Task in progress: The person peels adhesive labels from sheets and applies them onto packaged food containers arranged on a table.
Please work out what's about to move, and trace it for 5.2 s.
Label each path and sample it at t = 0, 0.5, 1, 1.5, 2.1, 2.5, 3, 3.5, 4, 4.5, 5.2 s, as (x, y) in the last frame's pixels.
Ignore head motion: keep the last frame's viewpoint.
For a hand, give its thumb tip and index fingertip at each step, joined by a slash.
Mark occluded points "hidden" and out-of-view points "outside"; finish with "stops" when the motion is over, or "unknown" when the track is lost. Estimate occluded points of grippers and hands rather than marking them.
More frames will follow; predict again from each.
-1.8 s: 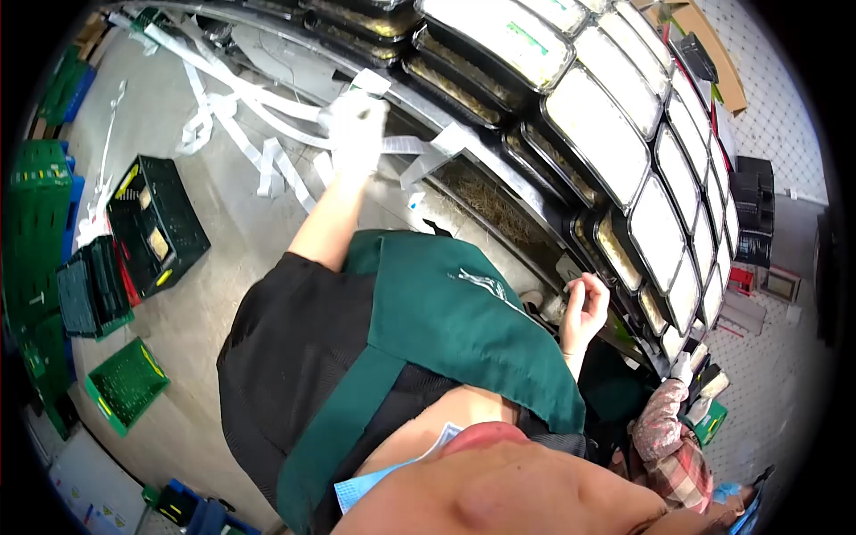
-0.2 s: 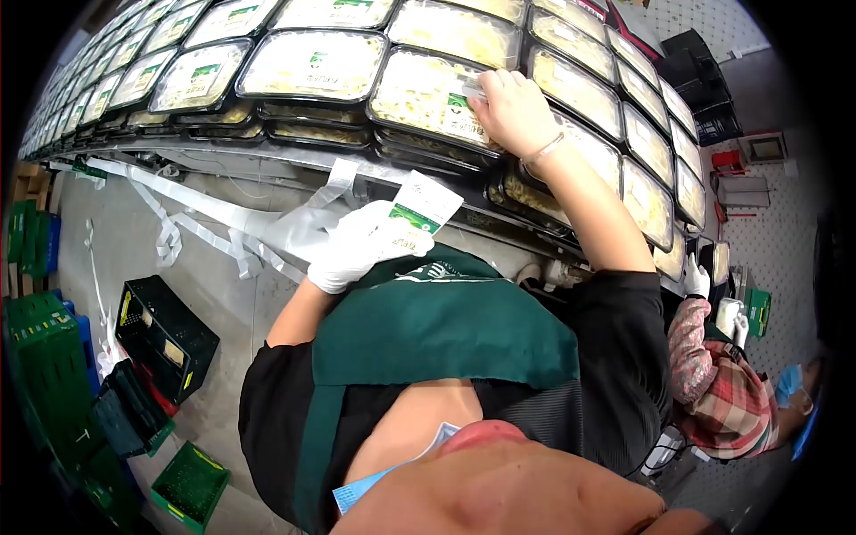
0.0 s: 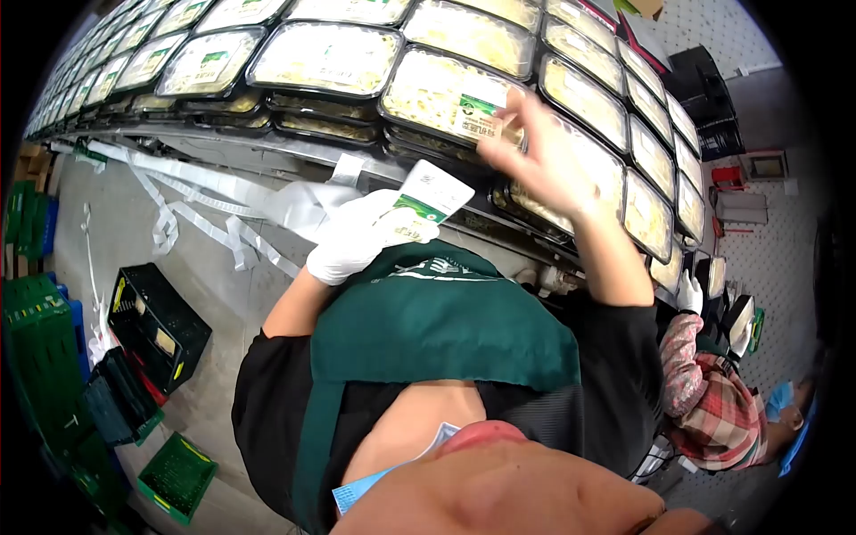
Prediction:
long strip of green and white labels: (421, 206) (412, 233) (470, 213) (429, 161) (447, 136) (462, 115) (447, 91) (471, 91) (443, 96) (532, 107) (550, 120)
green and white product label: hidden hidden hidden (485, 69) (494, 47) stops
left hand: (416, 237)/(419, 213) (340, 213)/(347, 198) (370, 193)/(375, 134) (417, 168)/(422, 145) (420, 142)/(423, 119) (447, 105)/(458, 98) (423, 108)/(418, 96) (460, 97)/(460, 81) (423, 107)/(418, 92) (522, 100)/(521, 87) (532, 134)/(529, 109)
right hand: (487, 140)/(504, 108) (713, 303)/(706, 282) (535, 186)/(540, 170) (502, 47)/(511, 46) (481, 122)/(478, 106) (487, 112)/(481, 94) outside (496, 86)/(491, 70) outside (551, 100)/(544, 89) (615, 52)/(586, 46)

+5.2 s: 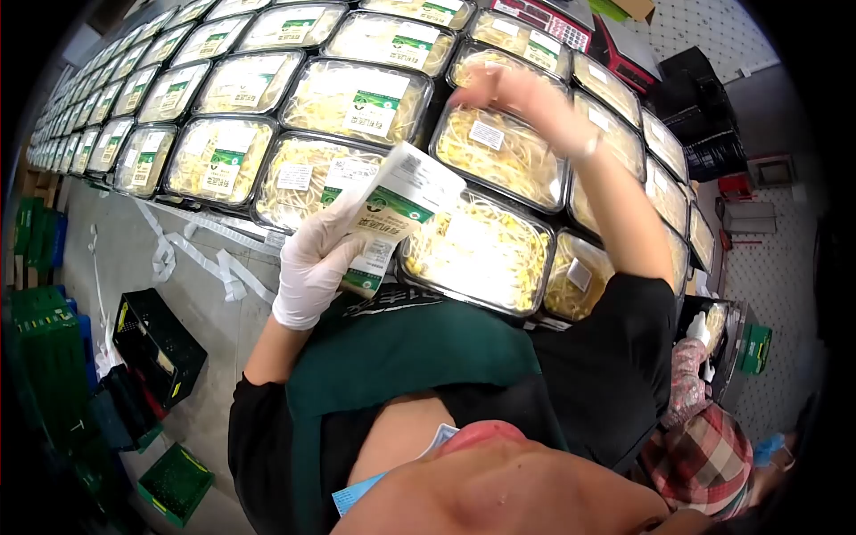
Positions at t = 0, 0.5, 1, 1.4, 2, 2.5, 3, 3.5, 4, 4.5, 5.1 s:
long strip of green and white labels: (393, 211) (420, 296) (417, 236) (406, 248) (395, 274) (379, 346) (396, 320) (455, 383) (494, 347) (523, 315) (510, 316)
green and white product label: hidden hidden (530, 74) (530, 87) (529, 102) hidden hidden hidden hidden hidden hidden
green and white product label: hidden hidden hidden hidden hidden hidden hidden hidden hidden (614, 255) (624, 219)
left hand: (365, 236)/(364, 206) (424, 266)/(423, 264) (400, 252)/(400, 228) (386, 272)/(398, 249) (352, 295)/(355, 284) (377, 336)/(380, 318) (367, 327)/(377, 315) (457, 375)/(461, 369) (469, 351)/(490, 326) (496, 334)/(491, 332) (479, 312)/(488, 298)
right hand: (480, 92)/(460, 88) (558, 93)/(565, 84) (540, 76)/(547, 69) (509, 112)/(514, 76) (533, 144)/(549, 127) (413, 344)/(409, 329) (512, 258)/(535, 228) (477, 378)/(485, 368) (603, 310)/(629, 281) (644, 253)/(648, 248) (540, 320)/(542, 308)

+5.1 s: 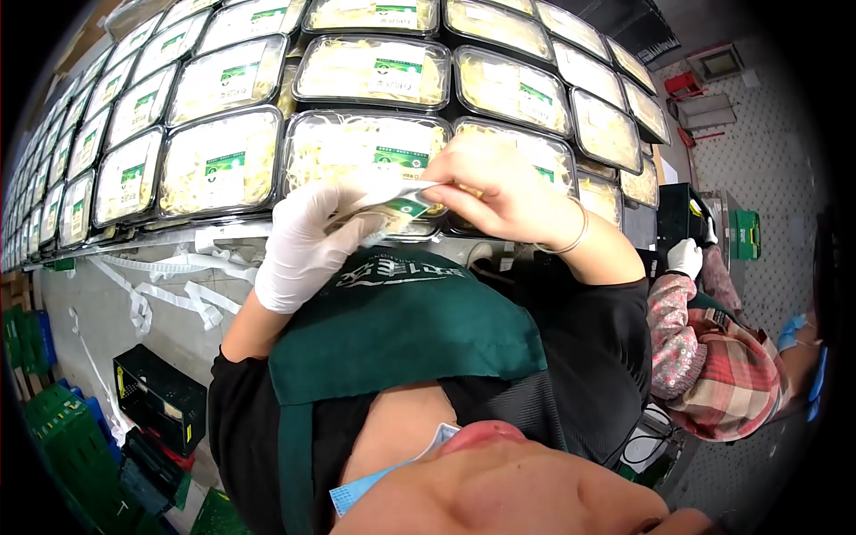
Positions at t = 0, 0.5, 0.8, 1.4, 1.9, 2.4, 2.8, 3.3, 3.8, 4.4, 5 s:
long strip of green and white labels: (397, 210) (355, 165) (358, 167) (344, 128) (352, 137) (388, 123) (393, 120) (436, 150) (406, 159) (450, 193) (445, 205)
green and white product label: hidden hidden hidden hidden hidden (599, 3) (596, 11) (592, 25) (592, 25) hidden hidden
green and white product label: hidden hidden hidden hidden hidden hidden hidden hidden hidden (485, 145) (624, 140)
left hand: (365, 220)/(371, 202) (339, 195)/(340, 180) (344, 176)/(338, 140) (321, 152)/(319, 141) (318, 172)/(322, 137) (366, 148)/(363, 129) (364, 148)/(362, 113) (419, 161)/(418, 152) (373, 187)/(377, 162) (420, 208)/(404, 218) (405, 221)/(410, 192)
right hand: (431, 201)/(425, 184) (526, 27)/(530, 15) (456, 81)/(426, 56) outside (401, 99)/(380, 81) outside outside (486, 115)/(480, 97) (610, 74)/(620, 51) (534, 132)/(532, 122) (540, 181)/(523, 127)

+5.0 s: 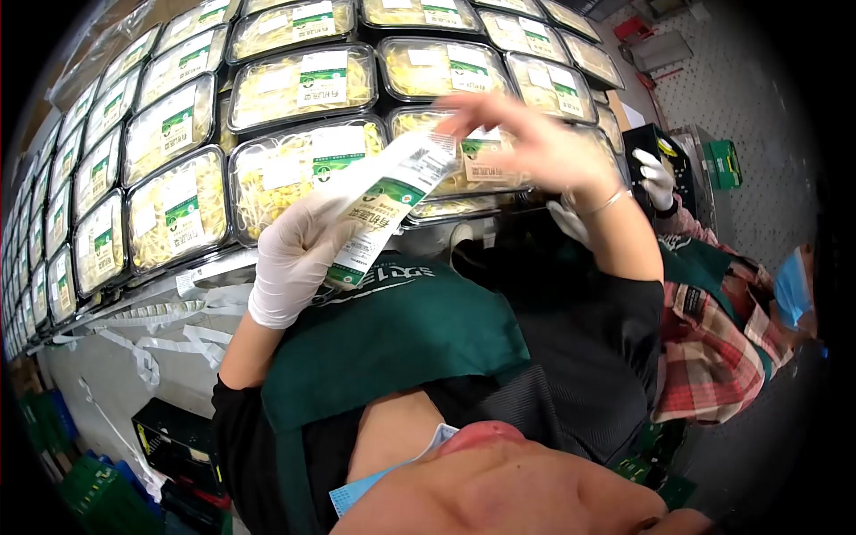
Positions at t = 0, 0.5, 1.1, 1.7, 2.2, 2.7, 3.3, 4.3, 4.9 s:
long strip of green and white labels: (388, 203) (380, 268) (389, 239) (367, 286) (256, 326) (178, 315) (196, 313) stops
left hand: (349, 229)/(348, 200) (372, 252)/(372, 255) (399, 249)/(400, 242) (324, 309)/(341, 284) (203, 360)/(203, 348) (142, 319)/(144, 318) (188, 306)/(179, 295) (188, 276)/(192, 277) (234, 338)/(229, 329)
right hand: (471, 158)/(444, 108) (576, 121)/(575, 119) (420, 243)/(420, 234) (595, 159)/(611, 125) (554, 63)/(569, 50) (283, 311)/(270, 297) (281, 344)/(278, 334) (196, 350)/(196, 345) (564, 142)/(562, 134)

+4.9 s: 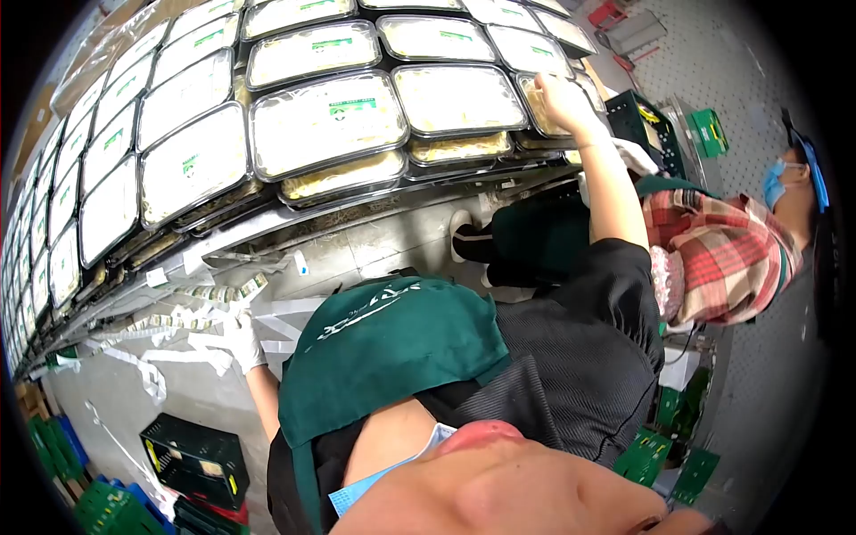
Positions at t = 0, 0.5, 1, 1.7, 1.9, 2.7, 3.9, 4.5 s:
left hand: (243, 310)/(237, 303) (270, 381)/(268, 379) (247, 479)/(251, 479) (205, 500)/(208, 498) (193, 490)/(197, 488) (60, 449)/(61, 449) (50, 437)/(53, 438) unknown
right hand: (546, 90)/(543, 84) (566, 116)/(569, 96) (118, 434)/(112, 429) unknown

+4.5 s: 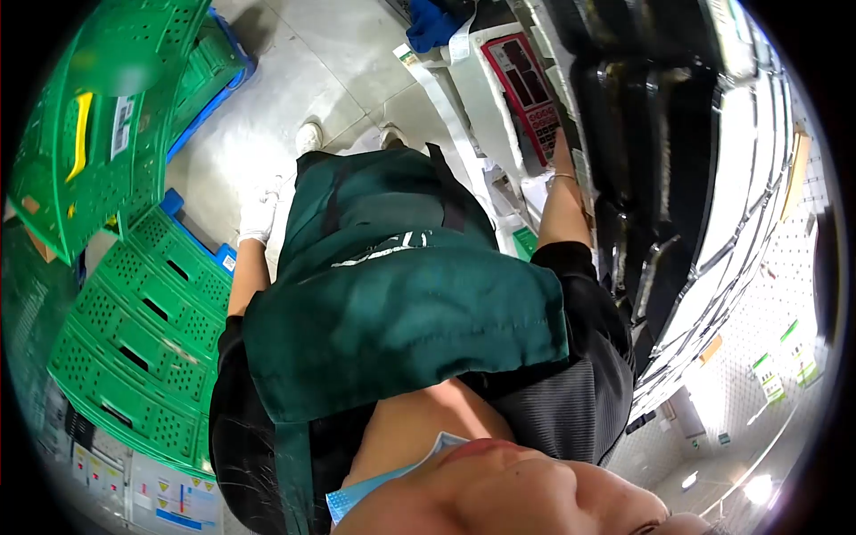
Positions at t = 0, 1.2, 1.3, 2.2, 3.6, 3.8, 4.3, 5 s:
sheet of small green stickers: hidden (561, 97) (546, 102) (77, 210) hidden hidden hidden hidden
left hand: (271, 194)/(271, 191) (253, 169)/(255, 161) (266, 165)/(273, 157) (42, 207)/(43, 146) unknown
right hand: (564, 135)/(567, 140) (558, 151)/(566, 162) (515, 152)/(520, 161) unknown

